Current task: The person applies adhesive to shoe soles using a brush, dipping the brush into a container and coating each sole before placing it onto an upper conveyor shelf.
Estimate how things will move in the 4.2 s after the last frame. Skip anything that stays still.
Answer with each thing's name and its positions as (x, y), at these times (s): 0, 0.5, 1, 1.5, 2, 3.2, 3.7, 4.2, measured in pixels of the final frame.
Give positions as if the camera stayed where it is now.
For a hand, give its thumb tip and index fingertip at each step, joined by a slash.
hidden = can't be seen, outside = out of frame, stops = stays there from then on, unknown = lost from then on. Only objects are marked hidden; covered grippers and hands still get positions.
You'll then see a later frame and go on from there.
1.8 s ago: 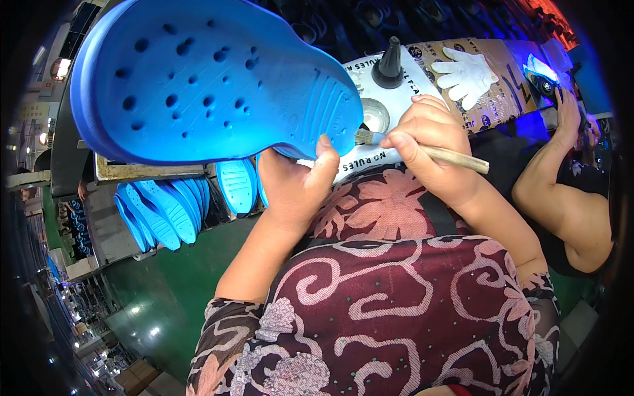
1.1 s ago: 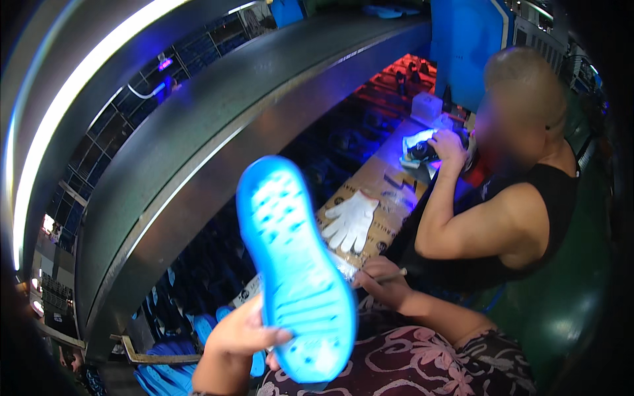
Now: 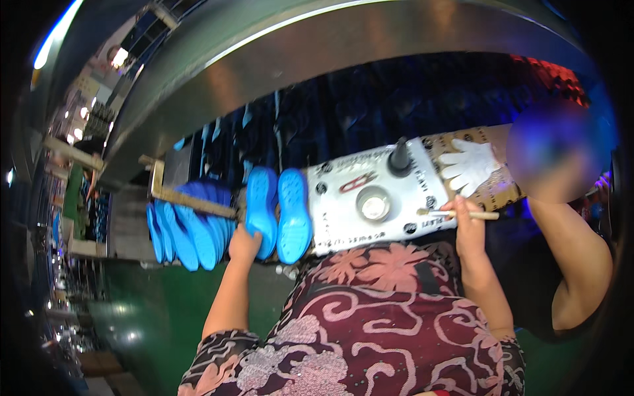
wooden-handled glue brush: (458, 214) (381, 203) (392, 204) (391, 223) (390, 230) (380, 230) (449, 218) (490, 234)
blue shoe sole: (261, 210) (262, 216) (268, 211) (267, 166) (267, 166) (267, 189) (241, 165) hidden
left hand: (255, 234)/(242, 223) (248, 235)/(245, 230) (272, 231)/(276, 223) (310, 220)/(299, 202) (316, 222)/(310, 209) (327, 225)/(322, 211) (276, 214)/(250, 181) (567, 46)/(557, 44)
right hand: (458, 196)/(445, 209) (368, 201)/(374, 204) (382, 191)/(385, 202) (379, 206)/(377, 215) (364, 220)/(374, 224) (362, 219)/(369, 224) (438, 199)/(425, 214) (484, 216)/(476, 224)

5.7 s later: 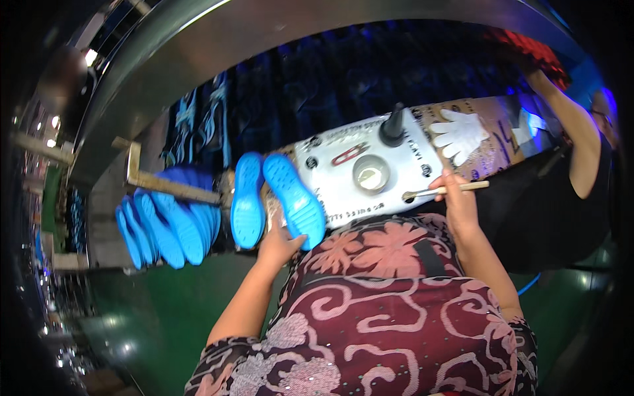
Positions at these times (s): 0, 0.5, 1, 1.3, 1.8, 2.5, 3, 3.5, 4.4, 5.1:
wooden-handled glue brush: (446, 189) (444, 180) (427, 201) (427, 197) (428, 205) (425, 208) (422, 203) (418, 203) (489, 199) (464, 198)
blue shoe sole: (294, 200) (276, 168) (307, 119) (298, 117) (290, 121) (262, 137) (281, 124) (271, 120) (548, 50) hidden
blue shoe sole: (247, 200) (247, 200) (247, 200) (247, 200) (247, 200) (247, 200) (247, 200) (247, 200) hidden (240, 189)
left hand: (298, 234)/(275, 213) (293, 212)/(293, 191) (347, 180)/(329, 154) (344, 179)/(321, 152) (341, 179)/(316, 153) (342, 187)/(316, 161) (339, 177)/(312, 153) (344, 181)/(318, 158) (555, 57)/(546, 51) (264, 181)/(250, 166)
right hand: (444, 171)/(433, 187) (442, 159)/(428, 177) (407, 191)/(408, 200) (408, 183)/(413, 195) (404, 195)/(409, 197) (401, 196)/(402, 203) (401, 193)/(404, 197) (393, 193)/(401, 197) (483, 184)/(474, 195) (455, 184)/(444, 194)

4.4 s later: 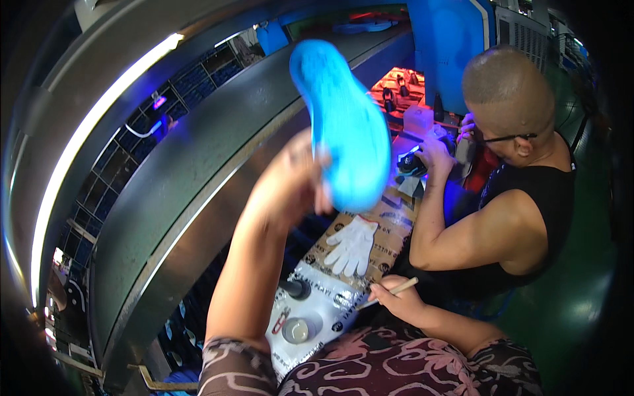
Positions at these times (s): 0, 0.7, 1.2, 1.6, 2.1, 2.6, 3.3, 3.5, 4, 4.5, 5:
wooden-handled glue brush: (388, 292) (373, 302) (346, 310) (330, 316) (299, 352) (304, 350) (304, 357) (303, 350) (309, 349) (369, 308) (398, 296)
blue shoe sole: (344, 127) (358, 32) hidden hidden hidden hidden hidden hidden hidden hidden hidden
blue shoe sole: hidden (231, 371) (229, 368) (221, 362) (215, 339) (215, 341) (208, 342) (205, 343) (205, 345) (230, 330) (356, 32)
left hand: (325, 165)/(327, 151) (238, 362)/(224, 356) (238, 387)/(242, 389) (260, 375)/(251, 369) (267, 360)/(252, 353) (268, 362)/(254, 356) (270, 356)/(255, 350) (266, 355)/(251, 351) (267, 355)/(256, 351) (252, 372)/(241, 337) (345, 76)/(350, 79)
right hand: (373, 289)/(374, 299) (356, 301)/(355, 311) (330, 307)/(334, 317) (316, 308)/(321, 321) (283, 354)/(293, 353) (286, 352)/(294, 350) (286, 357)/(296, 355) (287, 349)/(296, 351) (295, 345)/(303, 348) (354, 300)/(354, 311) (388, 286)/(384, 297)

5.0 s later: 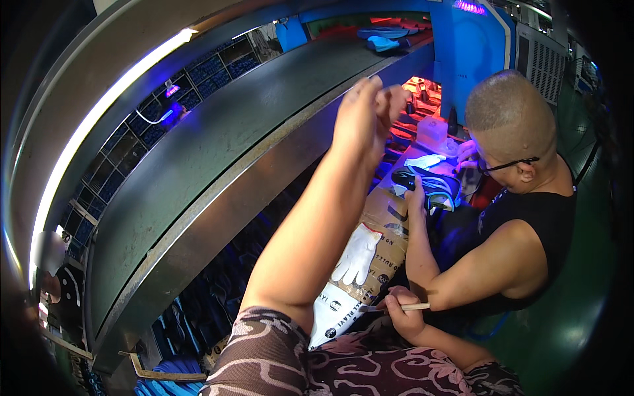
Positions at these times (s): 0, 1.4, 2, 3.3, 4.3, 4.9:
wooden-handled glue brush: (396, 308) (213, 381) (231, 382) (252, 351) (308, 316) (301, 319)
stacked blue shoe soles: hidden (178, 395) outside (209, 369) (209, 377) (209, 377)
blue shoe sole: hidden hidden hidden hidden (212, 372) (217, 357)
left hand: (371, 86)/(376, 89) (174, 390)/(187, 385) outside (215, 395)/(218, 389) outside/(226, 388) (245, 379)/(233, 366)
right hand: (389, 297)/(383, 308) (205, 391)/(216, 379) outside/(233, 387) (244, 370)/(253, 354) (299, 314)/(304, 317) (287, 318)/(296, 321)

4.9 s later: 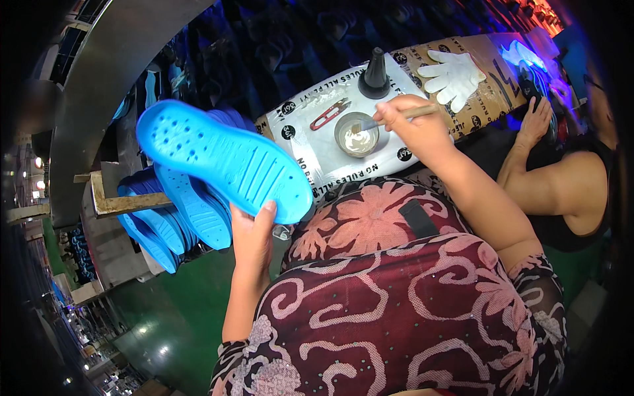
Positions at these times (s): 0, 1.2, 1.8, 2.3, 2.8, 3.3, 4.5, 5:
wooden-handled glue brush: (394, 118) (403, 150) (393, 161) (401, 164) (431, 148) (500, 146) (418, 128) (425, 132)
blue shoe sole: (226, 163) (215, 98) (216, 112) (202, 154) (173, 111) hidden hidden hidden
blue shoe sole: (198, 208) (198, 208) (198, 208) hidden hidden hidden (198, 199) (211, 148)
left hand: (268, 206)/(247, 181) (306, 157)/(275, 136) (309, 158)/(292, 143) (308, 161)/(290, 145) (294, 153)/(265, 124) unknown
right hand: (376, 109)/(379, 120) (376, 148)/(387, 147) (368, 161)/(378, 157) (368, 160)/(382, 161) (411, 131)/(416, 143) (492, 127)/(489, 142) (422, 107)/(415, 125) (430, 106)/(415, 129)

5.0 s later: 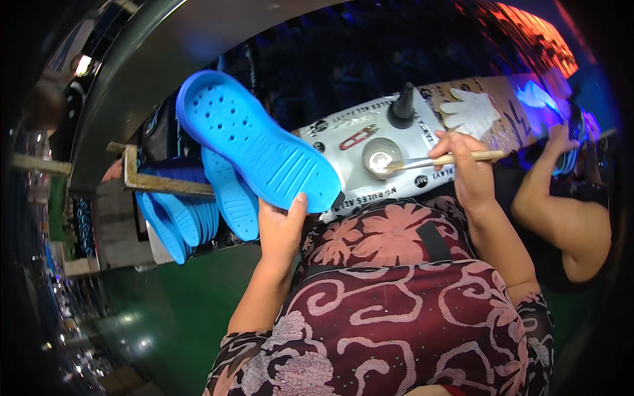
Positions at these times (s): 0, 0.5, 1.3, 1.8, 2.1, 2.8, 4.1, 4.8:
wooden-handled glue brush: (444, 160) (424, 184) (422, 191) (439, 178) (481, 174) (509, 188) (402, 155) (426, 146)
blue shoe sole: (258, 147) (295, 105) (263, 137) (255, 137) (328, 45) hidden hidden hidden
left hand: (303, 196)/(283, 175) (341, 184)/(324, 162) (346, 184)/(337, 162) (347, 178)/(337, 156) (333, 164)/(318, 119) unknown
right hand: (450, 138)/(435, 157) (409, 172)/(411, 180) (407, 184)/(412, 189) (429, 158)/(424, 175) (484, 152)/(462, 170) (509, 172)/(496, 180) (389, 151)/(394, 154) (416, 134)/(411, 146)

